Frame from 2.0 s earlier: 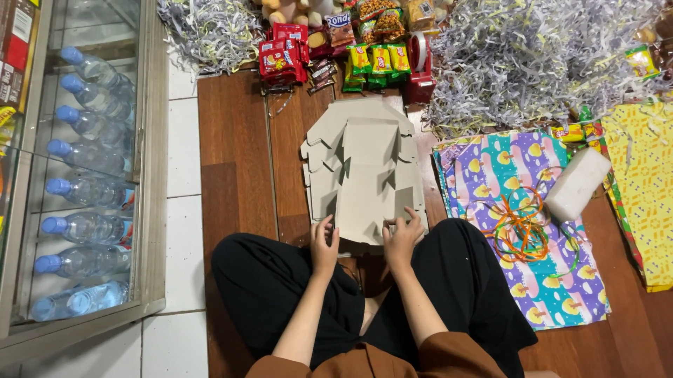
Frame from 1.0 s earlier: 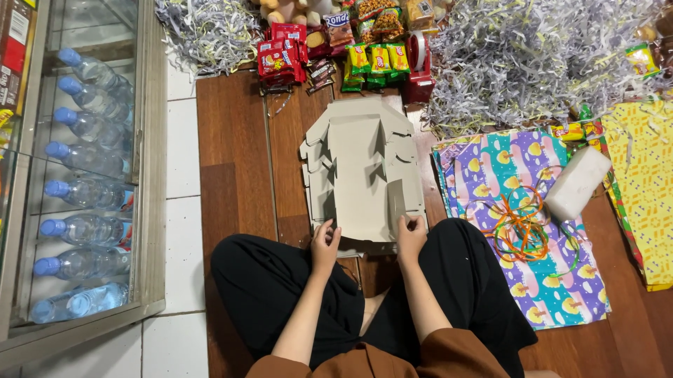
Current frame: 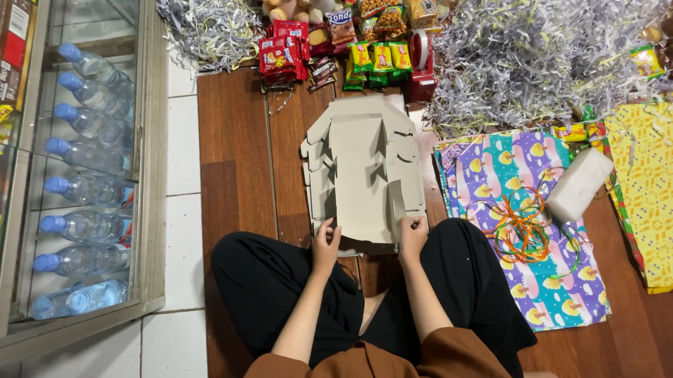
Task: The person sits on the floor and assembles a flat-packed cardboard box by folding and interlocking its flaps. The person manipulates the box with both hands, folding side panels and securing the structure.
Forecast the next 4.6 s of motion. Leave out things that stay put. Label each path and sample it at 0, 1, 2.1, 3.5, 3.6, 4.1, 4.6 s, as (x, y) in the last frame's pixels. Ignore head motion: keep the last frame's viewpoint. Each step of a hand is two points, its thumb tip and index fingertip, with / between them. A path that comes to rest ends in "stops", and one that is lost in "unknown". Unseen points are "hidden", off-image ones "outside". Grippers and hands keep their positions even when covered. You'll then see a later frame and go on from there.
right hand: (405, 223)/(409, 224) (386, 219)/(390, 208) (402, 218)/(408, 215) (409, 213)/(414, 216) (407, 212)/(412, 218) (403, 211)/(405, 209) (405, 209)/(404, 203)

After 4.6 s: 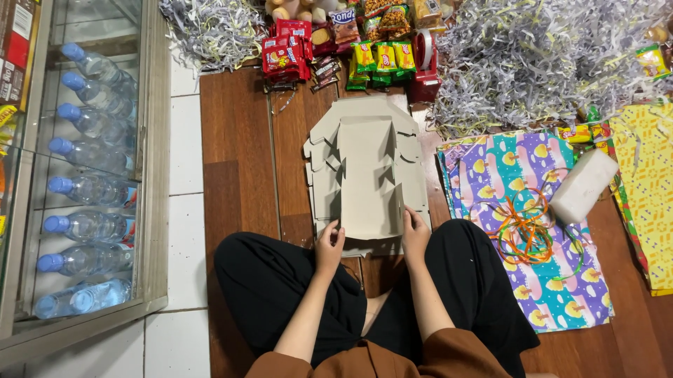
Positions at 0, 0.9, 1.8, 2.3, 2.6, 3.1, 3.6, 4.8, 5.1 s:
folding cardboard box: (368, 177) (368, 178) (367, 180) (366, 180) (365, 181) (365, 191) stops
right hand: (407, 211)/(406, 205) (412, 213)/(412, 207) (402, 209)/(400, 202) (401, 209)/(402, 205) (406, 211)/(405, 206) (405, 211)/(406, 208) (396, 215)/(400, 208) (394, 221)/(402, 216) (401, 221)/(403, 218)

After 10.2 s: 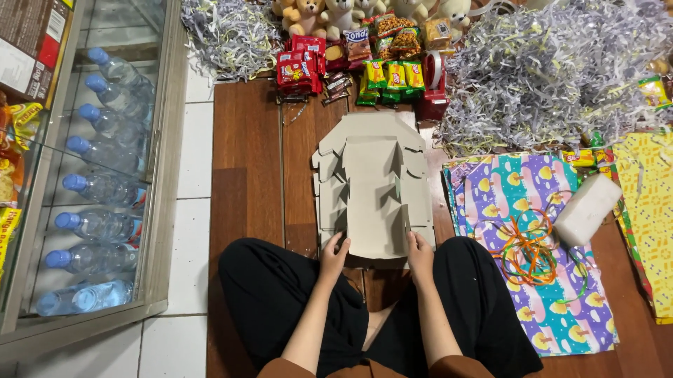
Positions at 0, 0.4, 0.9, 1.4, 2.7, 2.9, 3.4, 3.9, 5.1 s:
folding cardboard box: (373, 197) (374, 194) (375, 193) (375, 193) (370, 190) (370, 192) (372, 193) (377, 179) (381, 172)
left hand: (349, 239)/(342, 233) (352, 238)/(342, 231) (352, 238)/(342, 232) (352, 240)/(342, 232) (351, 240)/(350, 226) (349, 239)/(347, 219) (349, 242)/(343, 214) (351, 227)/(345, 199) (356, 227)/(352, 200)
right hand: (410, 230)/(410, 229) (411, 228)/(411, 228) (409, 230)/(412, 223) (408, 232)/(410, 222) (355, 184)/(350, 183) (354, 198)/(352, 188) (353, 211)/(352, 200) (351, 204)/(353, 180) (354, 205)/(356, 202)

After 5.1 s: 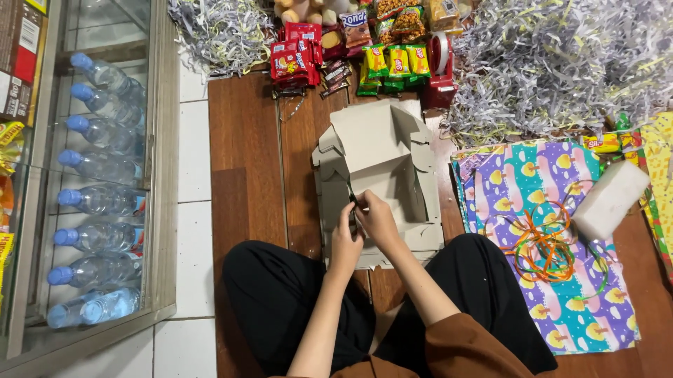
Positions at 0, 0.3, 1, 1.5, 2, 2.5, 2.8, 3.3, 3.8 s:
folding cardboard box: (383, 171) (382, 191) (380, 199) (379, 200) (379, 202) (379, 205) (374, 206) (379, 203) (371, 210)
left hand: (358, 231)/(353, 203) (353, 244)/(354, 213) (356, 254)/(344, 222) (350, 234)/(345, 226) (353, 228)/(348, 223) (344, 228)/(345, 223) (346, 231)/(345, 226) (366, 257)/(352, 225) (362, 270)/(344, 233)
right hand: (355, 207)/(357, 204) (352, 219)/(349, 216) (350, 229)/(352, 223) (356, 231)/(357, 224) (356, 237)/(353, 230) (433, 222)/(440, 212) (406, 223)/(411, 218) (409, 221)/(411, 216) (402, 231)/(402, 218)

